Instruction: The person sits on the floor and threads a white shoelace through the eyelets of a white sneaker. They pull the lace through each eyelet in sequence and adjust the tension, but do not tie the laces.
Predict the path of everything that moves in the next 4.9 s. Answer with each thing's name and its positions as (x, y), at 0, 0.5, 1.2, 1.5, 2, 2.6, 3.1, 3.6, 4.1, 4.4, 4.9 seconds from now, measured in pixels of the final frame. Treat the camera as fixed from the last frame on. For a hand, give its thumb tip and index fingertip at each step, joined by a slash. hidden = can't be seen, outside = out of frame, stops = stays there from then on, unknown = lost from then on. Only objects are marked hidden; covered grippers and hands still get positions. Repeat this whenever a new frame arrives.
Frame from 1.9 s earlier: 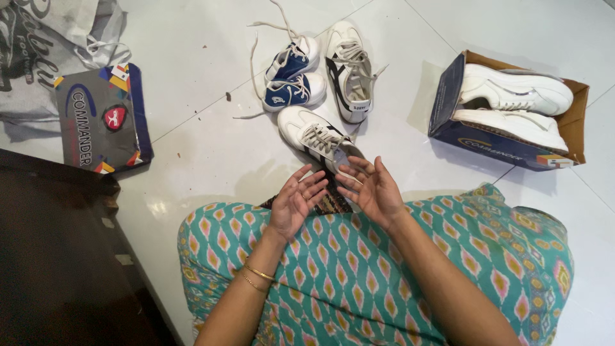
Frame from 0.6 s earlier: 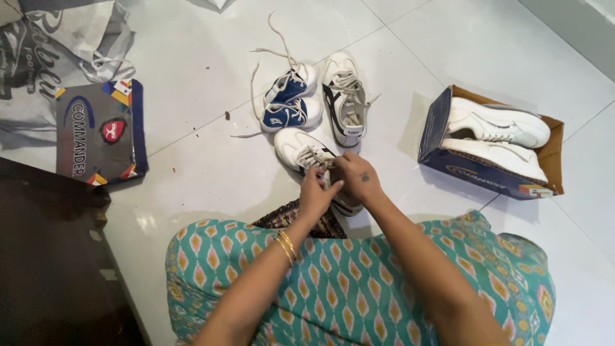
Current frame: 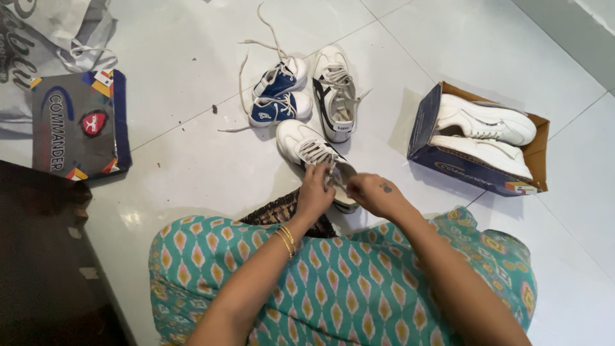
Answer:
white sneaker with black stripes: (315, 159) (323, 160) (333, 163) (340, 159) (345, 164) (350, 168) (350, 174) (346, 170) (343, 165) (342, 165) (342, 172)
white shoelace: (317, 157) (326, 162) (336, 159) (341, 159) (345, 157) (351, 168) (353, 171) (352, 163) (352, 161) (356, 160) (360, 159)
left hand: (331, 188)/(328, 167) (331, 191)/(334, 188) (323, 186)/(324, 187) (321, 185)/(321, 183) (316, 175)/(318, 174) (326, 180)/(331, 174) (342, 186)/(335, 180) (333, 181)/(330, 179) (333, 177)/(330, 173) (330, 174)/(329, 173) (338, 191)/(335, 184)
right hand: (351, 193)/(352, 190) (345, 189)/(347, 183) (349, 174)/(348, 164) (352, 171)/(353, 170) (349, 170)/(347, 176) (352, 176)/(352, 180) (350, 183)/(352, 186) (356, 180)/(353, 172) (347, 171)/(345, 170) (380, 155)/(375, 158) (369, 146)/(369, 151)

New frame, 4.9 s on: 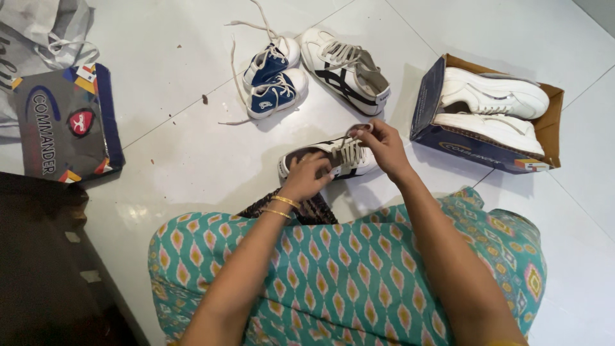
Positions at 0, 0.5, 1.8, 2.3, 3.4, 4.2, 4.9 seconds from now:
white shoelace: (351, 145) (341, 141) (336, 138) (335, 140) (344, 145) (338, 141) (336, 142)
left hand: (331, 178)/(327, 172) (308, 138)/(311, 123) (327, 148)/(326, 144) (325, 145)/(323, 144) (324, 145)/(325, 140) (323, 147)/(322, 143) (323, 153)/(323, 149)
right hand: (360, 130)/(361, 136) (355, 147)/(344, 128) (333, 155)/(339, 153) (332, 157)/(336, 157) (322, 159)/(325, 160) (327, 155)/(330, 155) (322, 160)/(334, 153)

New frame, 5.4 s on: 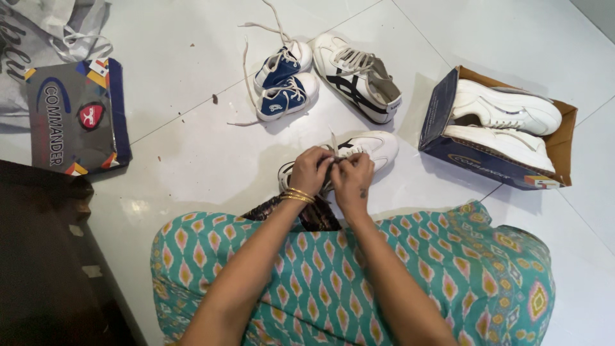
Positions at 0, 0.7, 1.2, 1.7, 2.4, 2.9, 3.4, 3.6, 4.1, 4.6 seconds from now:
white sneaker with black stripes: (342, 159) (340, 159) (325, 148) (319, 143) (315, 140) (319, 161) (321, 165) (323, 168) (321, 166) (306, 166)
white shoelace: (342, 150) (338, 151) (322, 141) (316, 139) (314, 134) (329, 153) (331, 160) (333, 167) (331, 161) (315, 167)
left hand: (330, 158)/(330, 155) (328, 160)/(328, 157) (301, 140)/(300, 138) (303, 144)/(309, 154) (308, 155)/(304, 154) (306, 173)/(306, 167) (310, 174)/(307, 166) (309, 177)/(306, 170) (315, 179)/(309, 175) (294, 176)/(292, 172)
right hand: (333, 167)/(338, 165) (332, 165)/(337, 162) (293, 220)/(297, 214) (309, 179)/(303, 165) (315, 149)/(320, 150) (333, 164)/(335, 168) (332, 176)/(341, 173) (352, 174)/(353, 168) (324, 180)/(325, 173) (334, 196)/(338, 183)

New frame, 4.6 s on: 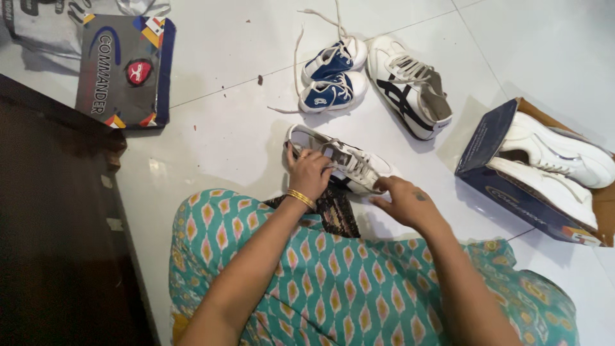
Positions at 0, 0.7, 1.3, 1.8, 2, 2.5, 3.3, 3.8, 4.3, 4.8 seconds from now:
white sneaker with black stripes: (344, 162) (338, 163) (334, 163) (334, 163) (337, 163) (333, 159) (332, 158) (335, 161) (336, 168) (343, 172)
white shoelace: (357, 166) (350, 164) (353, 162) (357, 157) (355, 136) (337, 141) (337, 143) (339, 146) (343, 150) (346, 156)
left hand: (330, 170)/(329, 165) (328, 167)/(327, 166) (333, 173)/(327, 170) (336, 177)/(328, 171) (337, 175)/(330, 168) (336, 172)/(333, 166) (331, 171)/(331, 166) (330, 172)/(330, 167) (334, 177)/(337, 171) (338, 169)/(343, 163)
right hand: (370, 199)/(376, 187) (349, 193)/(352, 191) (362, 171)/(368, 158) (376, 151)/(381, 138) (371, 97)/(370, 91) (347, 171)/(343, 163) (348, 176)/(340, 163) (346, 179)/(340, 172) (342, 186)/(349, 180) (353, 172)/(357, 173)

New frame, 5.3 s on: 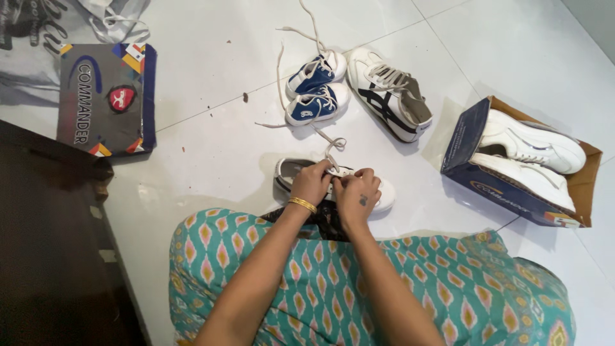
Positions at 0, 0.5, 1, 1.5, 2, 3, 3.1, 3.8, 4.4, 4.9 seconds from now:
white shoelace: (336, 165) (338, 169) (342, 167) (342, 166) (344, 173) (337, 179) (337, 179) (332, 189) (350, 189) (351, 194)
left hand: (330, 173)/(330, 165) (331, 169)/(327, 166) (329, 168)/(326, 166) (328, 169)/(327, 163) (328, 168)/(327, 164) (329, 168)/(328, 164) (329, 168)/(328, 163) (327, 166)/(326, 163) (336, 187)/(331, 157) (340, 187)/(336, 151)
right hand: (336, 181)/(343, 181) (337, 192)/(342, 191) (334, 188)/(337, 187) (334, 176)/(341, 176) (342, 188)/(348, 190) (339, 189)/(345, 187) (337, 183)/(344, 181) (318, 237)/(323, 236) (349, 201)/(356, 190) (346, 209)/(353, 195)

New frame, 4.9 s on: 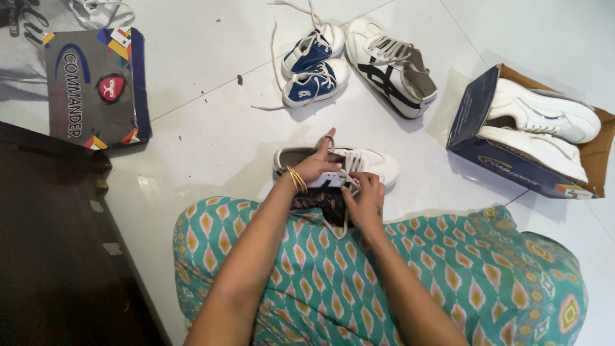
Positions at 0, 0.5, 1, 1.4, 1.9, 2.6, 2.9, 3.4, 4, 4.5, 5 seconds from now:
white shoelace: (350, 175) (355, 177) (357, 173) (355, 170) (358, 170) (356, 160) (349, 157) (349, 160) (349, 162) (356, 163) (349, 165)
left hand: (338, 169)/(333, 131) (345, 174)/(344, 134) (354, 162)/(348, 132) (343, 156)/(344, 144) (352, 159)/(346, 132) (342, 177)/(336, 136) (341, 176)/(329, 133) (343, 180)/(337, 136) (338, 181)/(335, 135) stops
right hand: (345, 190)/(352, 175) (350, 189)/(360, 177) (350, 190)/(361, 176) (355, 185)/(360, 176) (355, 191)/(353, 185) (383, 121)/(386, 91) (361, 152)/(365, 153) (346, 179)/(348, 187) (360, 170)/(361, 174) (376, 164)/(388, 155) (343, 187)/(350, 183)

